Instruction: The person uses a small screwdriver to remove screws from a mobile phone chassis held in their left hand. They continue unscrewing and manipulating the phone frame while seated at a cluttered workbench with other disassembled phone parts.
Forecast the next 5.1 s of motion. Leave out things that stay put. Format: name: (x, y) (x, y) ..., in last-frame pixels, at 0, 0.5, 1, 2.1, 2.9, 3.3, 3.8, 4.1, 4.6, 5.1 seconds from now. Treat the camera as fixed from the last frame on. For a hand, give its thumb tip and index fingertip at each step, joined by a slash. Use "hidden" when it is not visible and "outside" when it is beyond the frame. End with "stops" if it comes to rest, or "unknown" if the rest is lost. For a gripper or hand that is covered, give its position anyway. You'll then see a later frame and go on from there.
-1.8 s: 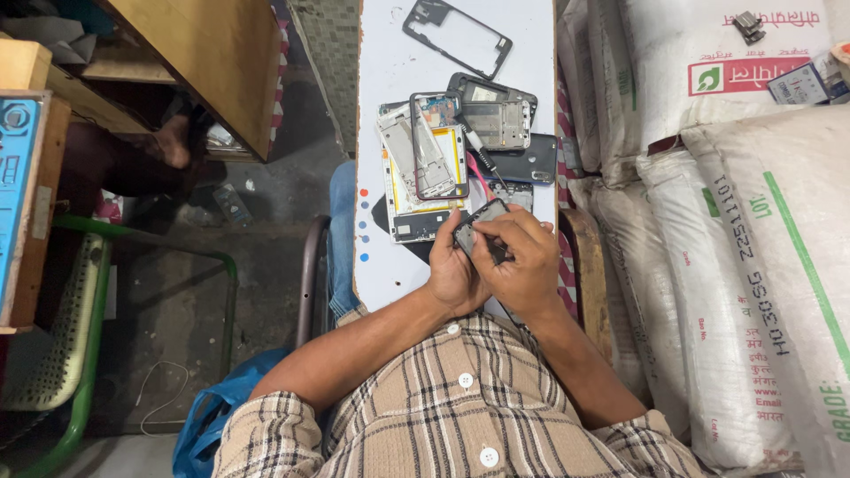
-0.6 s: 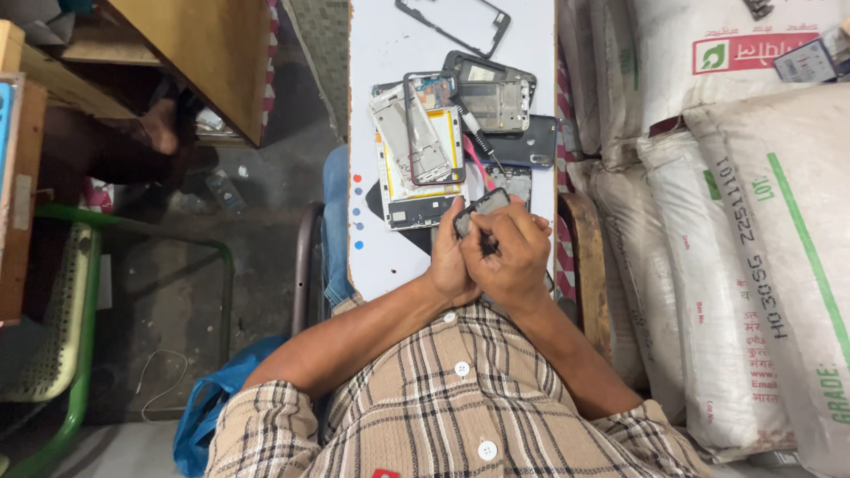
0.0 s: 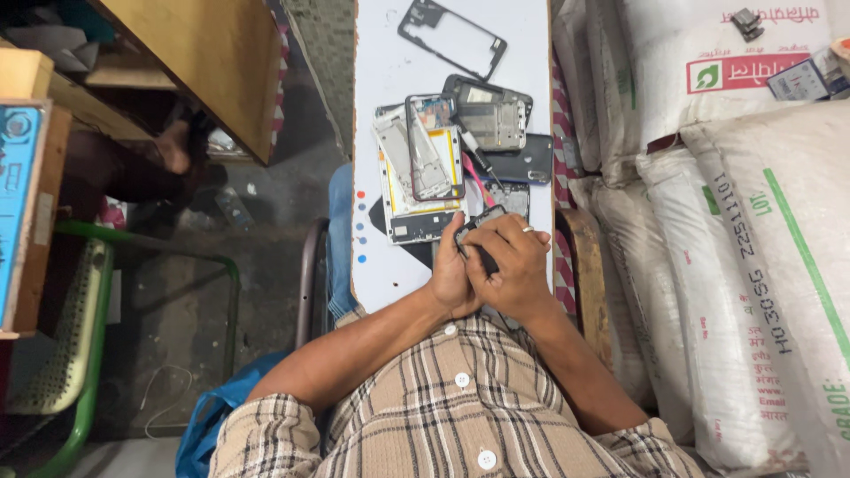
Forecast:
grey phone chassis with black rim: (494, 263) (500, 267) (496, 269) (494, 268) (490, 258) (485, 250) (469, 238) (513, 265) (510, 282) (515, 274)
small dark screwdriver: (486, 260) (486, 260) (482, 257) (479, 254) (727, 281) (621, 234) hidden hidden hidden hidden
left hand: (456, 209)/(522, 224) (458, 210)/(523, 226) (457, 213)/(515, 225) (453, 216)/(514, 231) (420, 202)/(495, 204) (420, 205)/(482, 197) (399, 211)/(453, 185) (429, 208)/(503, 205) (505, 255)/(534, 254) (512, 260)/(527, 244)
right hand: (471, 250)/(468, 237) (470, 249)/(470, 237) (465, 245)/(465, 234) (462, 243)/(464, 233) (773, 286)/(766, 304) (676, 247)/(654, 244) (535, 244)/(537, 239) (572, 235)/(573, 230) (552, 220)/(552, 216) (556, 212)/(557, 207)

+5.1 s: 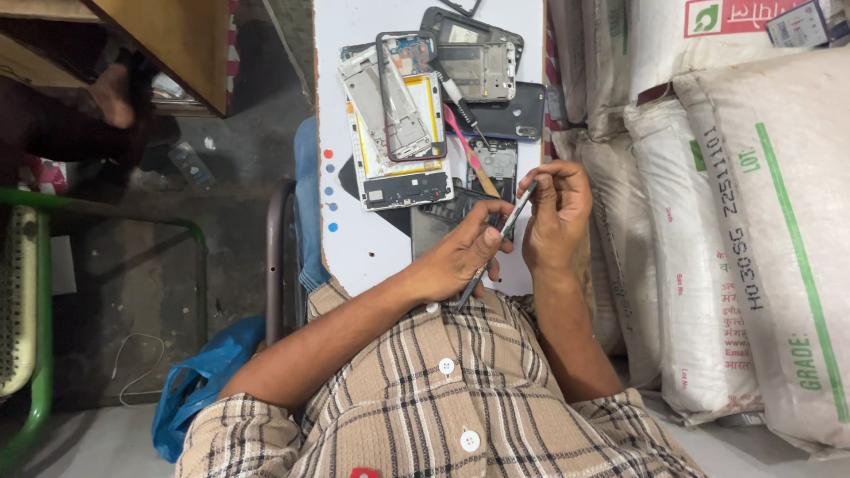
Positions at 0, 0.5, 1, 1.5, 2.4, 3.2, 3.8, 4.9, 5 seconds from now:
grey phone chassis with black rim: (498, 244) (491, 258) (484, 259) (478, 256) (475, 259) (476, 230) (462, 220) (479, 238) (478, 239)
small dark screwdriver: hidden hidden hidden hidden hidden (463, 265) (431, 287) (465, 283) (455, 296)
left hand: (495, 233)/(510, 211) (491, 215)/(534, 232) (485, 212)/(515, 246) (478, 195)/(515, 223) (476, 196)/(518, 220) (464, 183)/(492, 217) (448, 183)/(491, 183) (466, 196)/(507, 210) (471, 194)/(510, 204)
right hand: (543, 176)/(544, 170) (546, 177)/(549, 172) (521, 189)/(524, 183) (498, 195)/(502, 183) (495, 201)/(502, 192) (439, 252)/(441, 239) (411, 282)/(410, 271) (443, 271)/(443, 258) (437, 284)/(434, 271)

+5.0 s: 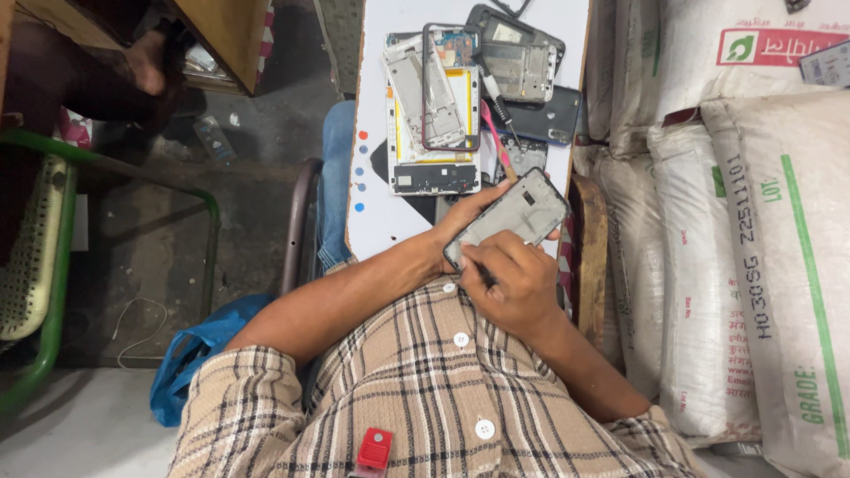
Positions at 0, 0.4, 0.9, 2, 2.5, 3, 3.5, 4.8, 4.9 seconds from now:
grey phone chassis with black rim: (507, 228) (506, 235) (511, 235) (518, 235) (523, 243) (516, 247) stops
small dark screwdriver: (485, 275) (479, 286) (483, 277) (484, 272) (489, 275) (533, 243) (558, 216) (568, 204) (569, 204)
left hand: (507, 182)/(544, 198) (504, 189)/(546, 207) (509, 192)/(550, 209) (510, 197)/(531, 217) (519, 205)/(546, 213) (517, 202)/(539, 223) (515, 197)/(543, 222) stops
right hand: (467, 261)/(467, 247) (456, 278)/(455, 268) (467, 270)/(468, 259) (463, 272)/(470, 257) (467, 273)/(472, 261) (513, 233)/(523, 222) (537, 206)/(545, 195) (551, 188)/(561, 186) (552, 189)/(562, 186)

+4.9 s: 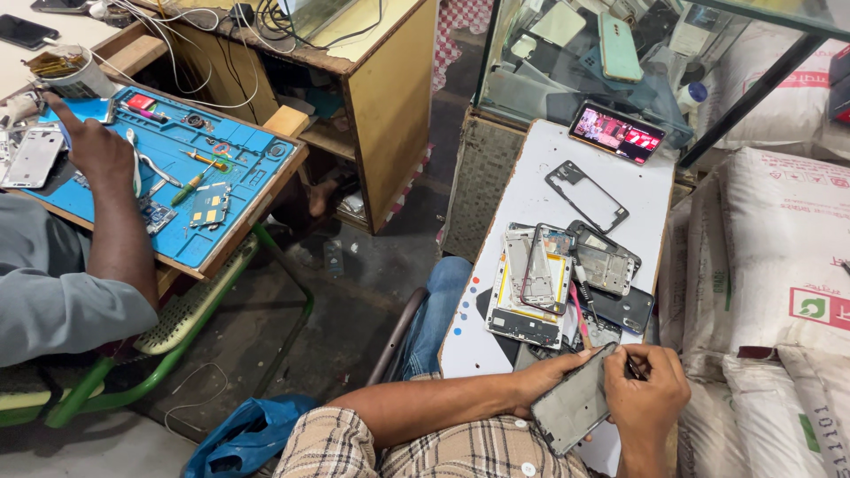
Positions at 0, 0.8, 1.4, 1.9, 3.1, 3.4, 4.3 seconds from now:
grey phone chassis with black rim: (579, 400) (584, 380) (587, 385) (580, 389) (573, 395) (573, 388) (591, 379)
small dark screwdriver: (635, 366) (644, 369) (649, 366) (640, 363) (590, 362) (618, 371) (671, 291)
left hand: (589, 350)/(612, 385) (563, 344)/(599, 344) (556, 311)/(620, 335) (547, 319)/(600, 340) (552, 330)/(600, 352) (547, 323)/(598, 345) (566, 302)/(634, 351)
right hand: (621, 350)/(630, 349) (626, 349)/(634, 340) (631, 349)/(638, 341) (622, 346)/(626, 334) (577, 346)/(587, 339) (601, 349)/(608, 341) (657, 278)/(660, 276)

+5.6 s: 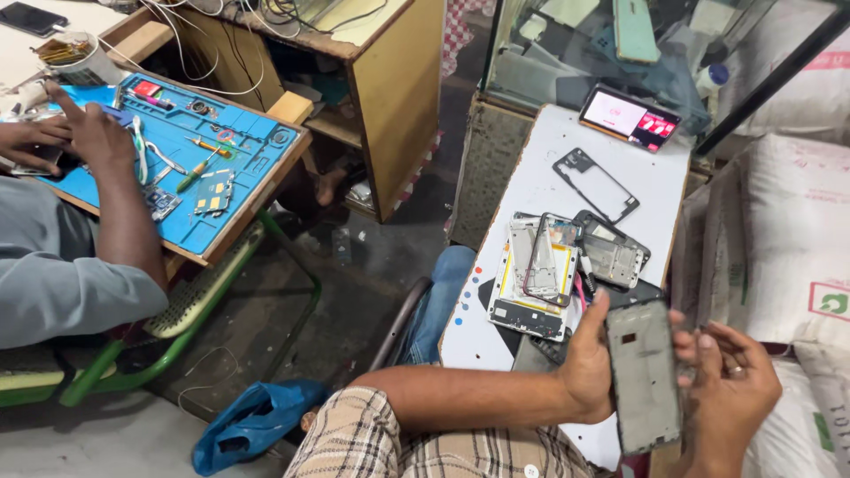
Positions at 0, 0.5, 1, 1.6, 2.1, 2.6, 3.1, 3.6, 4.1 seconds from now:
grey phone chassis with black rim: (643, 374) (619, 390) (616, 393) (620, 397) (619, 395) (615, 392) (603, 384) (604, 383) (613, 387)
small dark screwdriver: hidden hidden (651, 368) (654, 366) (656, 361) (654, 358) (648, 357) (647, 357) (622, 365)
left hand: (591, 300)/(662, 331) (590, 314)/(637, 332) (588, 317)/(632, 334) (592, 320)/(632, 335) (596, 319)/(636, 337) (591, 319)/(624, 329) (579, 322)/(625, 334) (580, 323)/(622, 335) (587, 324)/(623, 347)
right hand: (704, 340)/(710, 333) (651, 349)/(654, 335) (633, 345)/(640, 332) (636, 343)/(644, 339) (638, 339)/(645, 336) (637, 335)/(645, 334) (632, 336)/(640, 335) (631, 336)/(641, 335) (608, 345)/(617, 339)

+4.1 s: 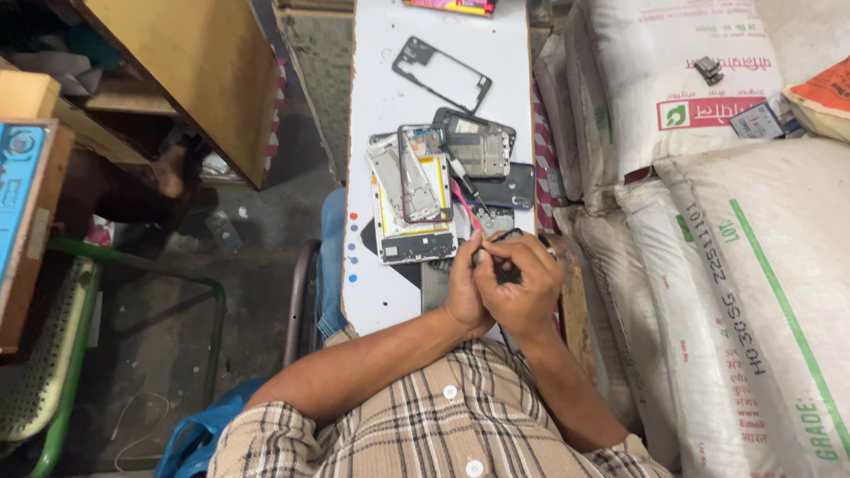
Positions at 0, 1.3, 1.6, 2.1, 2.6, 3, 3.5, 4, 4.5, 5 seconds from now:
grey phone chassis with black rim: (509, 285) (517, 297) (509, 294) (511, 291) (496, 294) (472, 302) (469, 298) (474, 304) (480, 303) (482, 303)
small dark screwdriver: (503, 268) (534, 259) (491, 282) (524, 259) (497, 266) (525, 264) (484, 302) (505, 287) (455, 358) (452, 350)
left hand: (471, 234)/(508, 244) (479, 235)/(518, 239) (466, 227)/(518, 243) (479, 233)/(527, 242) (467, 232)/(512, 236) (470, 239)/(509, 266) (469, 241)/(513, 250) (481, 246)/(515, 261) (481, 249)/(526, 266) (482, 249)/(527, 264)
right hand: (486, 253)/(492, 245) (515, 241)/(522, 241) (470, 271)/(475, 260) (503, 239)/(509, 232) (478, 261)/(478, 239) (504, 251)/(508, 236) (465, 291)/(468, 283) (488, 273)/(495, 273) (432, 357)/(432, 347) (439, 345)/(434, 338)

